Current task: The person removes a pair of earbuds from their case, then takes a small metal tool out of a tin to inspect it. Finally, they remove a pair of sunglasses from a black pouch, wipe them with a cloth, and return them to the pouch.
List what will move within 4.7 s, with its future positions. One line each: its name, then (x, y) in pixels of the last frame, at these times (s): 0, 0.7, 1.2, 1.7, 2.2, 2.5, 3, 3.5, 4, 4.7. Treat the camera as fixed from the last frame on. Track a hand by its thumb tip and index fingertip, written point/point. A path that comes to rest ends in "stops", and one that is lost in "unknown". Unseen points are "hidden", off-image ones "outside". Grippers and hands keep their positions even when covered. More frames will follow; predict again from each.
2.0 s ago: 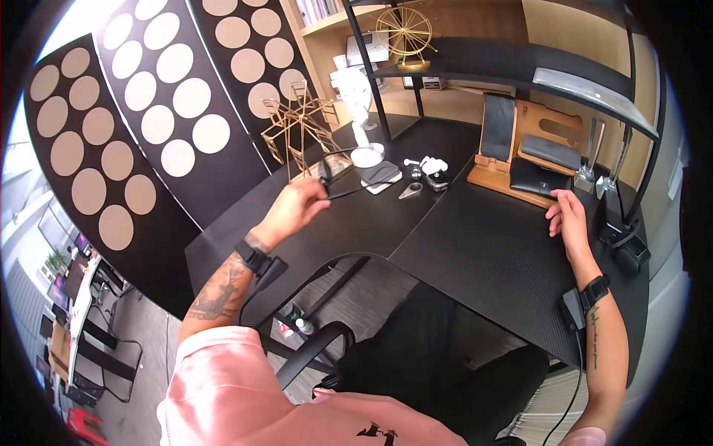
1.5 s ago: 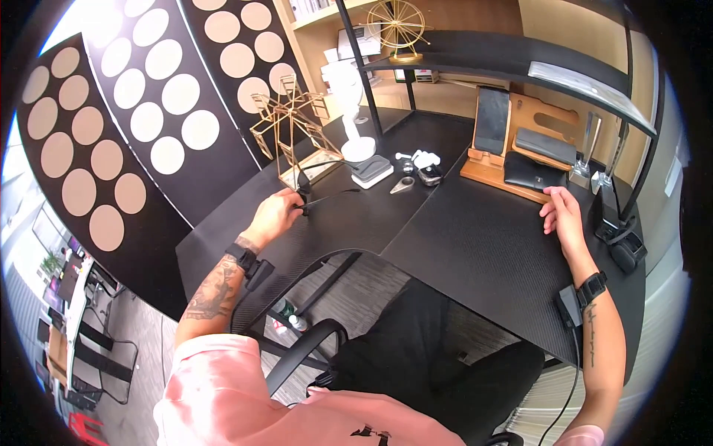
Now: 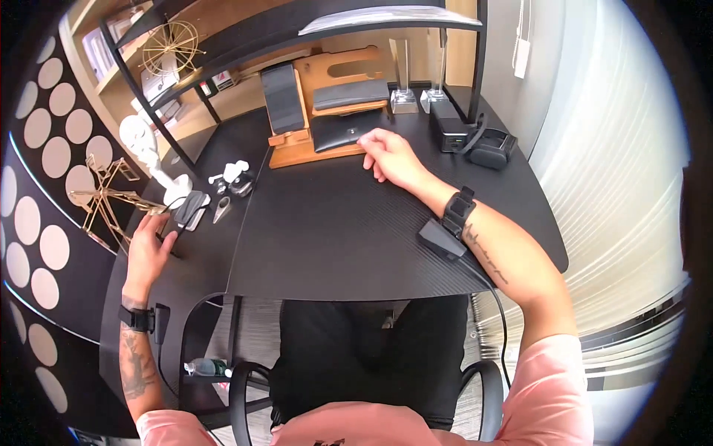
black leather pouch: (348, 130) (346, 129) (343, 147) (344, 154) (335, 138) (335, 139) (330, 132) (341, 133) (342, 134) (339, 139)
left hand: (172, 235)/(167, 217) (318, 168)/(318, 169) (309, 151)/(307, 158) (311, 158)/(306, 140) (293, 141)/(303, 132) (298, 143)/(309, 132) (291, 135)/(309, 142) (317, 157)/(311, 136) (312, 156)/(302, 129) (320, 167)/(315, 141)
right hand: (363, 142)/(361, 150) (386, 137)/(388, 117) (383, 133)/(387, 130) (383, 129)/(390, 141) (378, 140)/(370, 120) (375, 142)/(368, 127) (368, 130)/(367, 136) (382, 121)/(381, 141) (383, 121)/(397, 147) (380, 120)/(394, 146)

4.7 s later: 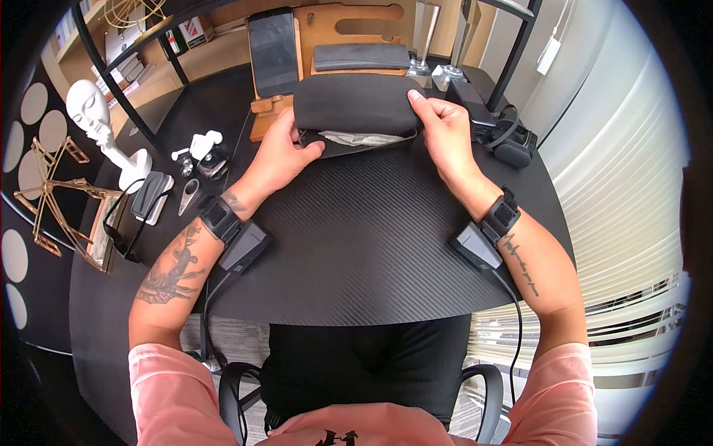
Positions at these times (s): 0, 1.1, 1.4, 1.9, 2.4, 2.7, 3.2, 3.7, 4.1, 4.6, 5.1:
black leather pouch: (359, 113) (358, 120) (361, 123) (348, 117) (337, 118) (347, 140) (369, 155) stops
beige cleaning cloth: (362, 138) (338, 138) (355, 139) (337, 148) (361, 121) (369, 119) (389, 115) (374, 124) (368, 160) (357, 148) (345, 145)
left hand: (324, 145)/(318, 111) (323, 122)/(318, 134) (323, 122)/(322, 133) (308, 108)/(307, 126) (309, 111)/(307, 136) (305, 115)/(288, 149) (305, 129)/(299, 111) (343, 161)/(341, 119) (332, 143)/(327, 114) (324, 123)/(322, 121) (308, 112)/(310, 115)
right hand: (411, 94)/(423, 129) (360, 175)/(358, 145) (357, 191)/(353, 152) (350, 197)/(344, 169) (385, 133)/(380, 110) (391, 126)/(385, 103) (400, 111)/(402, 90) (400, 124)/(389, 83) (376, 137)/(361, 122) (353, 174)/(353, 129) (371, 133)/(370, 145)

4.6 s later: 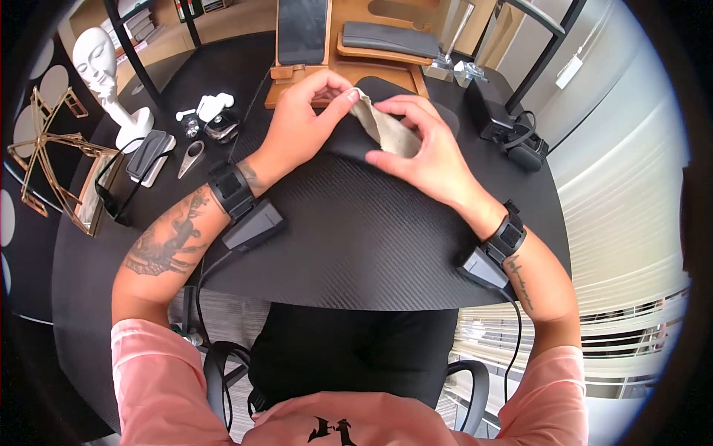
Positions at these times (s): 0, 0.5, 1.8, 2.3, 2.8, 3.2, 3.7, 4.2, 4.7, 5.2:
beige cleaning cloth: (384, 126) (370, 122) (362, 184) (343, 231) (330, 238) (326, 232) (315, 229) (319, 229) (327, 228) (334, 222)
left hand: (353, 96)/(350, 94) (337, 83)/(339, 86) (312, 161)/(308, 158) (292, 256)/(295, 247) (283, 260)/(283, 250) (272, 253)/(269, 246) (269, 249)/(265, 246) (260, 245)/(258, 242) (269, 218)/(265, 216) (277, 210)/(273, 201)
right hand: (377, 152)/(383, 106) (400, 114)/(395, 126) (410, 163)/(410, 161) (415, 262)/(413, 255) (389, 273)/(392, 264) (392, 257)/(394, 246) (349, 278)/(352, 255) (383, 249)/(388, 244) (387, 236)/(399, 235) (385, 216)/(405, 219)

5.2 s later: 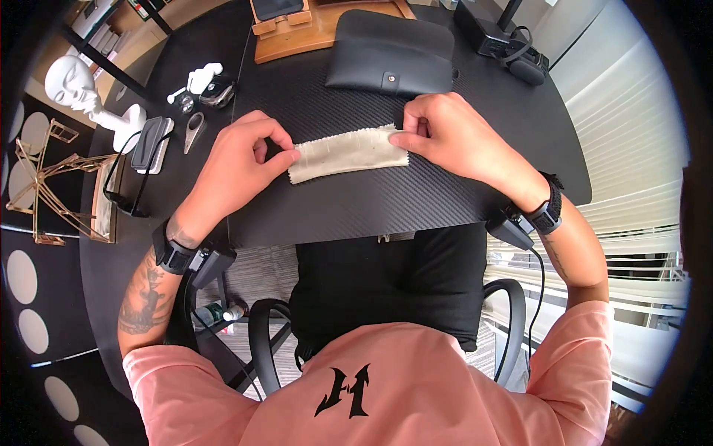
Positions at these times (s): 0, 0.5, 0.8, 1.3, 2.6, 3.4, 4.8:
beige cleaning cloth: (349, 153) (361, 150) (342, 150) (344, 152) (331, 144) (326, 140) (395, 44)
left hand: (289, 154)/(283, 146) (338, 228)/(344, 149) (342, 245)/(337, 163) (327, 244)/(327, 168) (277, 154)/(266, 149) (319, 238)/(307, 159) (394, 77)/(390, 77)
right hand: (399, 138)/(420, 138) (406, 143)/(390, 87) (390, 231)/(370, 157) (397, 148)/(401, 136) (385, 125)/(393, 123) unknown

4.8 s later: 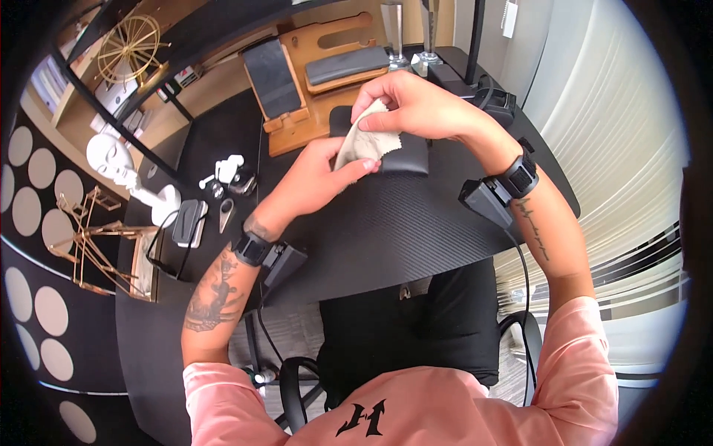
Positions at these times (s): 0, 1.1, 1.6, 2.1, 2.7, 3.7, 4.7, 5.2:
black leather pouch: (397, 154) (397, 154) (397, 154) (397, 154) (385, 152) (354, 144) (359, 154) (362, 161)
beige cleaning cloth: (369, 138) (377, 164) (354, 138) (397, 87) (375, 130) (359, 127) (359, 142) (355, 151)
left hand: (372, 165)/(372, 163) (370, 162)/(374, 147) (342, 131)/(346, 121) (349, 155)/(333, 119) (359, 181)/(345, 137) (344, 153)/(329, 140) (337, 146)/(317, 117) (321, 136)/(318, 132)
right hand: (365, 127)/(360, 124) (368, 136)/(355, 131) (360, 132)/(348, 133) (403, 82)/(397, 79) (391, 123)/(380, 119) (396, 92)/(399, 79) (384, 100)/(374, 113) (378, 112)/(375, 130)

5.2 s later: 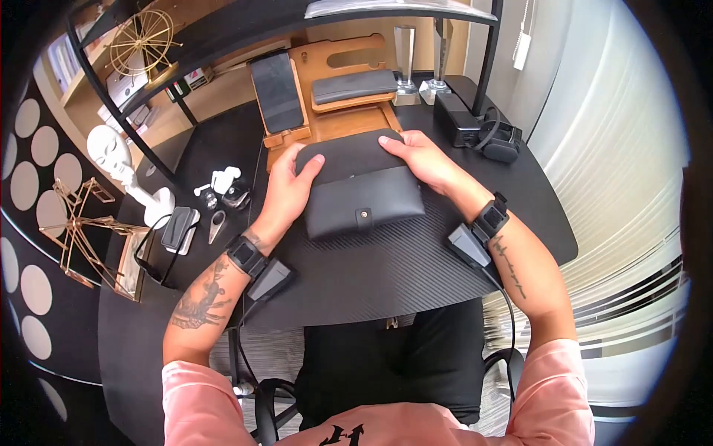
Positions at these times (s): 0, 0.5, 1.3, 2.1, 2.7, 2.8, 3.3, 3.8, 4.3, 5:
black leather pouch: (359, 187) (312, 214) (185, 171) stops
beige cleaning cloth: (352, 176) (308, 206) hidden hidden hidden hidden hidden hidden hidden hidden
small teardrop metal tool: (216, 225) (216, 225) (216, 225) (217, 223) (221, 219) (190, 197) (186, 194) (183, 190) (180, 186) (344, 184)
small metal tin with gray foam: (180, 230) (180, 230) (180, 230) (180, 230) (180, 230) (180, 230) (180, 230) (186, 230) (175, 197) (335, 190)
left hand: (319, 157)/(317, 153) (278, 187)/(272, 189) (172, 166)/(163, 163) (217, 240)/(207, 222) (211, 231)/(208, 227) (181, 210)/(179, 205) (176, 223)/(174, 221) (193, 236)/(179, 218) (184, 203)/(165, 185) (332, 200)/(333, 166)
right hand: (380, 137)/(375, 155) (381, 137)/(377, 173) (378, 143)/(373, 172) (374, 155)/(371, 173) unknown

